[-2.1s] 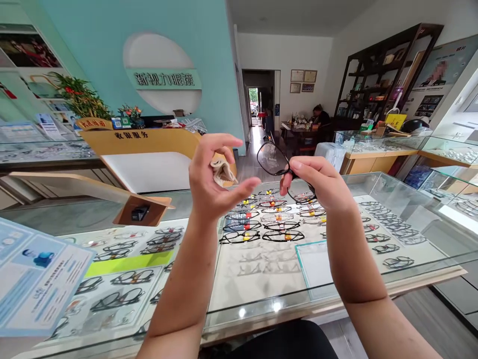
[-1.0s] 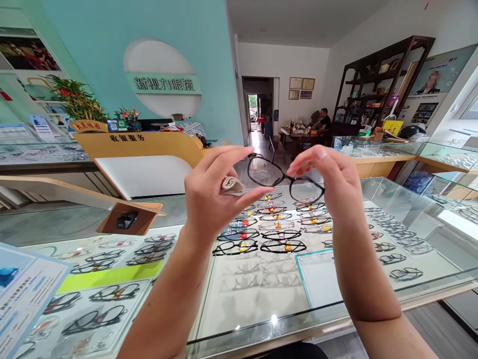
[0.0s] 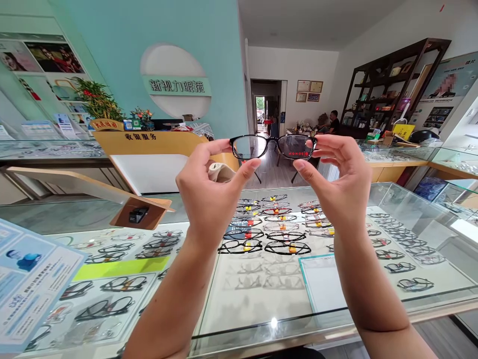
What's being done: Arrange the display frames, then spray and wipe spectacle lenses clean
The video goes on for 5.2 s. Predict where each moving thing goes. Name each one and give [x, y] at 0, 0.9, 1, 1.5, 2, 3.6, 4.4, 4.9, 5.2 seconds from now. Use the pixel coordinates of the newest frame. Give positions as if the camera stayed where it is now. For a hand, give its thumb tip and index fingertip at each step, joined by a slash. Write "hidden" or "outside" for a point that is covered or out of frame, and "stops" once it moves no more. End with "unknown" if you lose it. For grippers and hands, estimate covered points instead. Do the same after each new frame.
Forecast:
beige cleaning cloth: [220, 173] [223, 171] [224, 170] [226, 169] [223, 170] [230, 171] stops
left hand: [259, 170]/[234, 145] [256, 170]/[240, 148] [256, 168]/[240, 149] [255, 168]/[241, 152] [261, 161]/[236, 145] [265, 163]/[244, 147] [264, 161]/[245, 143] [266, 161]/[241, 138] [265, 160]/[243, 138]
right hand: [296, 161]/[312, 138] [294, 161]/[302, 145] [292, 162]/[302, 145] [292, 164]/[302, 147] [290, 165]/[296, 150] [295, 161]/[300, 142] [293, 160]/[305, 135] stops

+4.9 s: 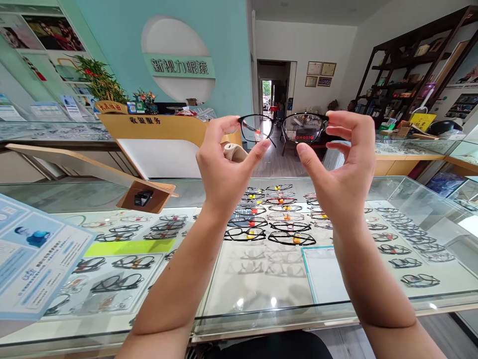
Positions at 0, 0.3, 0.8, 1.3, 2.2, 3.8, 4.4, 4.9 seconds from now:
black-framed glasses: [281, 127] [280, 127] [280, 131] [278, 129] [286, 134] [280, 134] [281, 128] [279, 143]
beige cleaning cloth: [234, 153] [236, 153] [238, 160] [231, 154] [236, 161] [242, 172] [251, 195] [250, 200]
left hand: [274, 144]/[246, 116] [273, 143]/[248, 117] [276, 149]/[229, 118] [269, 143]/[238, 116] [274, 151]/[238, 115] [275, 144]/[253, 127] [260, 133]/[253, 139] [268, 134]/[271, 156]
right hand: [305, 146]/[323, 107] [303, 148]/[322, 107] [309, 143]/[315, 118] [325, 133]/[317, 130] [336, 129]/[326, 125] [321, 132]/[312, 135] [308, 139]/[304, 133] [281, 160]/[273, 156]

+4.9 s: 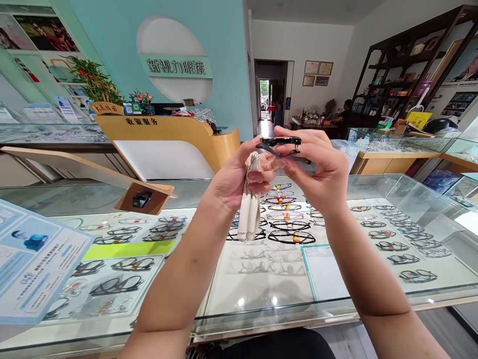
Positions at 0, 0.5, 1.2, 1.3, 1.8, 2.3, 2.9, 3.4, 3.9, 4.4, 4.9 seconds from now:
black-framed glasses: [278, 143] [292, 140] [345, 236] [342, 236] [342, 232] stops
beige cleaning cloth: [250, 199] [253, 204] [250, 176] [251, 177] [252, 179] [251, 180] [248, 229] [252, 237] [255, 236] [252, 238] [238, 235]
clear-framed glasses: hidden hidden hidden hidden hidden hidden [272, 192] [273, 198] [277, 198] [279, 205] [275, 207]
left hand: [267, 134]/[270, 155] [282, 134]/[279, 162] [281, 173]/[261, 183] [281, 177]/[262, 184] [281, 181]/[264, 185] [282, 181]/[265, 186] [262, 189]/[260, 196] [276, 205]/[271, 207] [279, 207]/[272, 210] [280, 212]/[270, 214] [259, 206]/[246, 211]
right hand: [280, 159]/[272, 155] [288, 155]/[279, 152] [344, 237]/[345, 239] [343, 237]/[344, 239] [338, 224]/[336, 223] [346, 212]/[343, 212] [281, 198]/[273, 197] [277, 202]/[273, 204] [279, 202]/[279, 206] [283, 206]/[282, 209] [287, 210]/[290, 214]

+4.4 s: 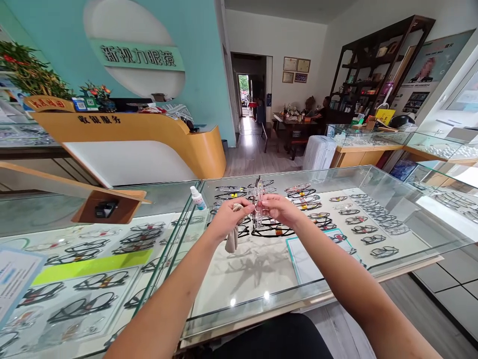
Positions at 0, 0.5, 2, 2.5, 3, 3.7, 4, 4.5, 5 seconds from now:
beige cleaning cloth: [232, 236] [217, 235] [231, 238] [230, 238] [204, 230] [201, 231] [200, 226] [231, 242] [231, 244]
clear-framed glasses: [258, 201] [254, 205] [263, 197] [279, 180] [289, 177] [289, 177] [289, 178] [280, 184] [259, 195]
small white spray bottle: [198, 199] [198, 199] [198, 199] [198, 199] [198, 199] [197, 198] [194, 185] [228, 202] [220, 209]
left hand: [259, 209]/[250, 212] [238, 205]/[225, 211] [247, 200]/[249, 193] [240, 193]/[242, 190] [209, 193]/[201, 193] [208, 196]/[198, 197] [206, 180]/[200, 186] [238, 198]/[238, 199] [212, 184]/[230, 217]
right hand: [262, 203]/[261, 206] [266, 206]/[270, 209] [273, 187]/[272, 191] [280, 179]/[282, 181] [290, 174]/[292, 177] [291, 179]/[290, 180] [293, 180]/[291, 182] [284, 185]/[283, 188] [263, 198]/[266, 202]

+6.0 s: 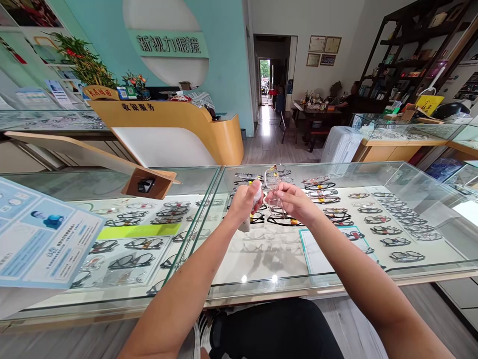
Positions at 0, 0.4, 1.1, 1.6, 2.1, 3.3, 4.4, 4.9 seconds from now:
beige cleaning cloth: [245, 224] [242, 227] [212, 210] [213, 209] hidden [272, 211] stops
clear-framed glasses: [272, 188] [279, 182] [284, 180] [284, 181] [285, 180] [281, 180] stops
small white spray bottle: [258, 196] [263, 200] [217, 178] [220, 183] stops
left hand: [259, 177]/[259, 205] [267, 184]/[257, 206] [224, 179]/[219, 182] [228, 185]/[223, 186] unknown
right hand: [277, 192]/[280, 195] [283, 183]/[285, 189] [287, 180]/[289, 185] [287, 180]/[289, 185] [288, 179]/[290, 185] [283, 183]/[285, 187] [282, 183]/[282, 189] [281, 184]/[281, 190]

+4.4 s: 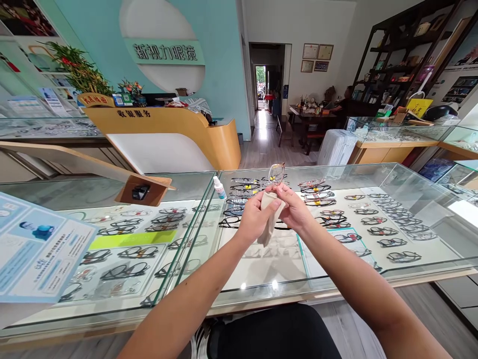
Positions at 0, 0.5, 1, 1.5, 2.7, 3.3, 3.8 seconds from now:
beige cleaning cloth: [270, 215] [268, 217] [264, 214] [269, 209] [261, 199] [256, 213] [261, 206]
clear-framed glasses: [276, 184] [275, 185] [274, 186] [276, 181] [268, 198] [266, 205] [268, 200]
left hand: [285, 201]/[280, 195] [271, 191]/[275, 198] [277, 195]/[274, 196] [275, 193]/[278, 199] [264, 188]/[261, 184] [265, 186]/[259, 197] [265, 188]/[261, 186]
right hand: [276, 187]/[277, 193] [276, 187]/[276, 194] [274, 189]/[276, 196] [279, 186]/[278, 191] [268, 195]/[270, 201] [263, 204]/[261, 209] [265, 199]/[269, 205]

